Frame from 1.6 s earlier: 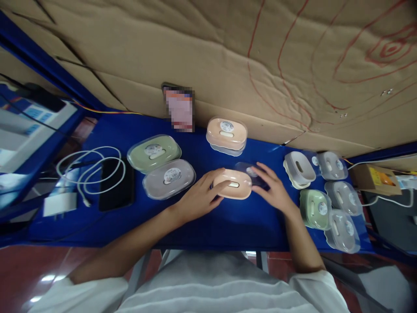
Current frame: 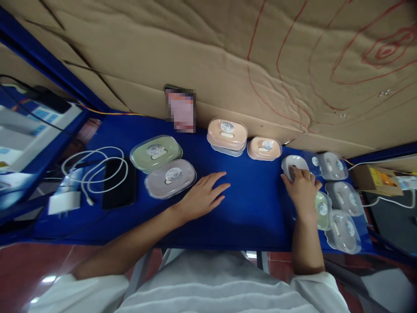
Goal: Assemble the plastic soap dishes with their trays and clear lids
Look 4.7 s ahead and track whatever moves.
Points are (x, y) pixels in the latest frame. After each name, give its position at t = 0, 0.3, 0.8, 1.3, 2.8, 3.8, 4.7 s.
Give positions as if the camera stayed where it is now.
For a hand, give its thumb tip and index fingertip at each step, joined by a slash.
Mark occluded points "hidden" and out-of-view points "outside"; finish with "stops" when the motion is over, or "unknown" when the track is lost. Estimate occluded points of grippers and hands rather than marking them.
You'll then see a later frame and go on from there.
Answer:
grey oval slotted soap tray: (295, 168) (257, 177) (233, 169) (239, 184) (249, 180) (248, 177) (266, 144)
cream oval soap dish base: (296, 178) (296, 178) (271, 173) (246, 187) hidden hidden hidden
clear oval lid with sticker: (315, 162) (315, 162) (315, 162) (315, 162) (277, 174) (250, 174) (268, 140)
left hand: (222, 194)/(229, 185) (224, 200)/(235, 187) (223, 190)/(229, 183) (226, 203)/(233, 196) (226, 204)/(237, 192) (223, 194)/(228, 186) (225, 203)/(230, 200)
right hand: (282, 173)/(291, 166) (253, 193)/(250, 182) (265, 187)/(261, 179) (240, 205)/(234, 188) (273, 186)/(275, 169) (251, 192)/(251, 173) (318, 162)/(339, 154)

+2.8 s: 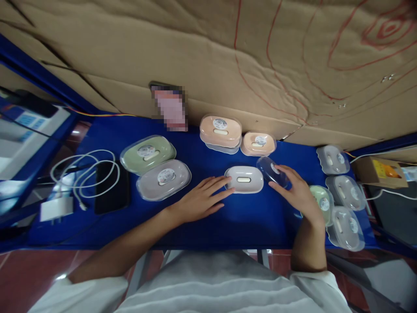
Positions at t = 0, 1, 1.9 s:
grey oval slotted soap tray: (244, 179) (243, 176) (261, 140)
clear oval lid with sticker: (273, 172) (244, 173) (263, 136)
left hand: (222, 204)/(233, 191) (219, 193)/(223, 186) (221, 203)/(226, 200)
right hand: (270, 183)/(272, 166) (248, 191)/(247, 171) (318, 156)/(340, 148)

